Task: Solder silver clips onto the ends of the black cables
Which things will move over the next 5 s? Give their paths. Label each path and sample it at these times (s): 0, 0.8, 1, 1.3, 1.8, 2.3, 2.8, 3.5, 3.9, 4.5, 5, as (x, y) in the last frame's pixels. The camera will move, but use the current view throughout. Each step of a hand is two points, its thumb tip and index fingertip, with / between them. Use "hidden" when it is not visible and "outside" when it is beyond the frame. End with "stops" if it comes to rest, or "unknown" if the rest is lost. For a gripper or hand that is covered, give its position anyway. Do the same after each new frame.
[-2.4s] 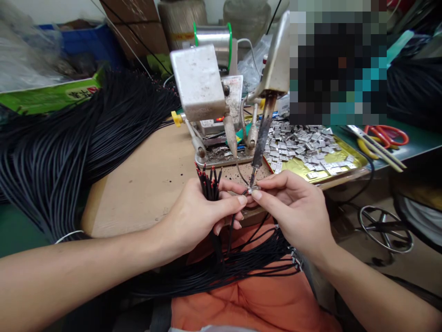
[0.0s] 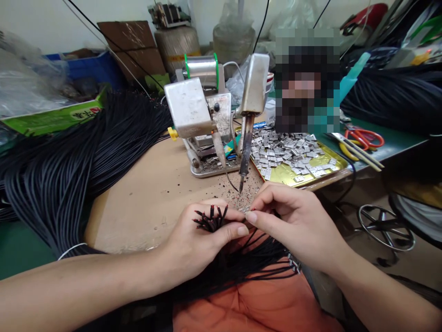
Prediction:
bundle of black cables: (213, 222) (217, 228) (213, 215) (212, 215) (213, 214) (213, 214) (212, 213) (212, 213) (208, 205) (206, 197) (205, 198)
small silver clip: hidden hidden hidden hidden hidden hidden hidden (273, 185) (266, 173) (242, 192) (242, 192)
left hand: (251, 225)/(251, 230) (256, 237)/(253, 246) (253, 227)/(249, 213) (245, 222)/(248, 212) (245, 219)/(247, 211) (246, 218)/(247, 210) (245, 217)/(246, 211) (246, 216)/(246, 211) (244, 211)/(244, 201) (238, 197)/(239, 200) (236, 195)/(238, 199)
right hand: (247, 212)/(252, 218) (243, 228)/(256, 237) (272, 176)/(271, 179) (273, 173)/(267, 173) (274, 176)/(267, 174) (275, 175)/(265, 171) (278, 176)/(272, 175) (278, 185)/(277, 187) (270, 176)/(268, 173) (243, 193)/(252, 189) (244, 192)/(250, 188)

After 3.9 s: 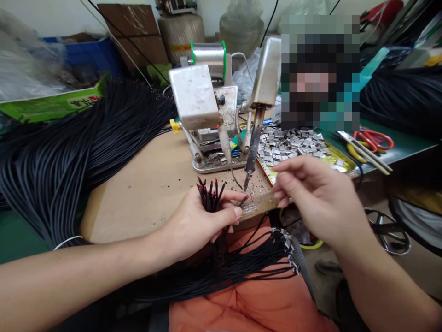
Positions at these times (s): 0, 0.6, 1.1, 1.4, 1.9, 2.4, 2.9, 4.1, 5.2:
bundle of black cables: (211, 202) (209, 193) (207, 195) (208, 194) (207, 194) (208, 194) (209, 195) (210, 199) (214, 211)
small silver clip: (274, 171) (247, 190) (247, 190) (247, 190) (247, 189) (246, 191) (247, 192) (250, 199) hidden
left hand: (248, 210)/(247, 199) (242, 195)/(243, 198) (240, 193)/(242, 197) (240, 192)/(242, 199) (241, 192)/(243, 199) (241, 194)/(242, 198) (248, 198)/(242, 197) (252, 206)/(246, 204) (257, 221)/(251, 217)
right hand: (278, 174)/(275, 171) (248, 191)/(257, 187) (249, 190)/(255, 186) (248, 189)/(254, 186) (249, 188)/(255, 185) (245, 192)/(256, 188) (246, 195)/(257, 191) (247, 201)/(260, 199) (252, 209)/(254, 214)

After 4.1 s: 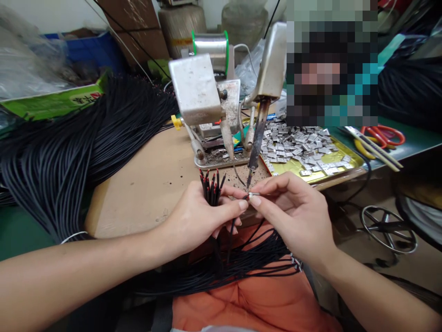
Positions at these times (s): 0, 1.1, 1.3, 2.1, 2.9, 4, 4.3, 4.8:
bundle of black cables: (212, 196) (216, 208) (213, 207) (214, 206) (207, 192) stops
small silver clip: hidden hidden hidden hidden (276, 170) (249, 185) stops
left hand: (255, 203)/(249, 201) (260, 219)/(254, 214) (258, 213)/(251, 210) (254, 215)/(253, 205) (241, 199)/(243, 189) (242, 193)/(242, 189) stops
right hand: (250, 198)/(264, 196) (255, 206)/(257, 211) (259, 205)/(261, 210) (281, 169)/(274, 165) (279, 169)/(280, 170) (250, 185)/(255, 181) stops

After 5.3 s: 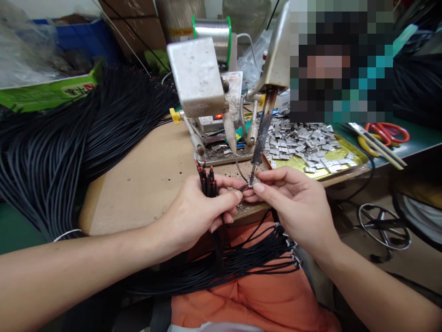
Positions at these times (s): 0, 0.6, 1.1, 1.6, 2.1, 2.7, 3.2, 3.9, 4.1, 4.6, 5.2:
bundle of black cables: (209, 188) (208, 188) (209, 189) (210, 190) (209, 190) (210, 192) (226, 211) (220, 215) (223, 220) (225, 215) (210, 193)
left hand: (245, 194)/(245, 189) (246, 192)/(245, 187) (248, 198)/(247, 190) (252, 196)/(247, 189) (252, 197)/(247, 189) (253, 199)/(249, 193) (267, 225)/(262, 220) (260, 228)/(262, 226) (256, 232)/(262, 240) (260, 227)/(266, 220) (249, 198)/(249, 193)
right hand: (254, 186)/(259, 179) (254, 184)/(258, 178) (251, 189)/(261, 181) (250, 191)/(260, 183) (254, 188)/(262, 182) (252, 193)/(263, 188) unknown

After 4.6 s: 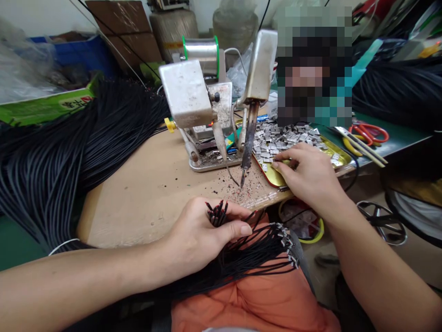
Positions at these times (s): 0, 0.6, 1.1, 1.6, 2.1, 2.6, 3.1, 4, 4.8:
bundle of black cables: (218, 218) (204, 197) (202, 193) (202, 192) (202, 192) (204, 193) (204, 193) (211, 203) (220, 222)
small silver clip: hidden (249, 186) (243, 188) (243, 187) (243, 187) (243, 190) (243, 190) (246, 199) hidden
left hand: (251, 227)/(257, 221) (240, 200)/(241, 196) (236, 196)/(239, 194) (236, 193)/(237, 192) (236, 195)/(238, 193) (244, 201)/(239, 196) (244, 198)/(239, 194) (253, 215)/(249, 212) (256, 229)/(260, 237)
right hand: (278, 162)/(275, 161) (249, 186)/(252, 181) (244, 187)/(250, 183) (245, 186)/(251, 182) (244, 186)/(251, 182) (242, 191)/(252, 187) (244, 192)/(252, 187) (247, 202)/(252, 201) (252, 218)/(251, 224)

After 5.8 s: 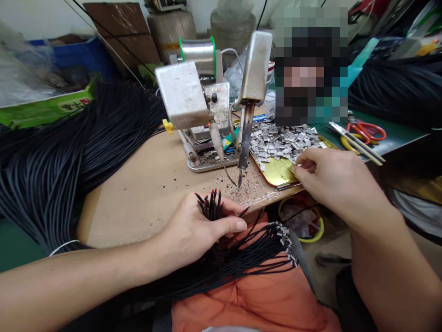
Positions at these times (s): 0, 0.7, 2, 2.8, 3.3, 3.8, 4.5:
bundle of black cables: (212, 211) (202, 196) (201, 190) (201, 193) (201, 193) (201, 194) (208, 210)
small silver clip: hidden (241, 189) (242, 185) (240, 189) (240, 190) (240, 190) (260, 205)
left hand: (249, 223)/(245, 215) (237, 198)/(238, 194) (237, 193)/(236, 192) (242, 197)/(236, 193) (243, 196)/(238, 194) (244, 198)/(238, 195) (248, 212)/(248, 220)
right hand: (297, 167)/(296, 171) (242, 189)/(250, 182) (243, 183)/(247, 179) (239, 191)/(250, 187) (240, 191)/(249, 188) (239, 193)/(248, 189) (262, 206)/(264, 205)

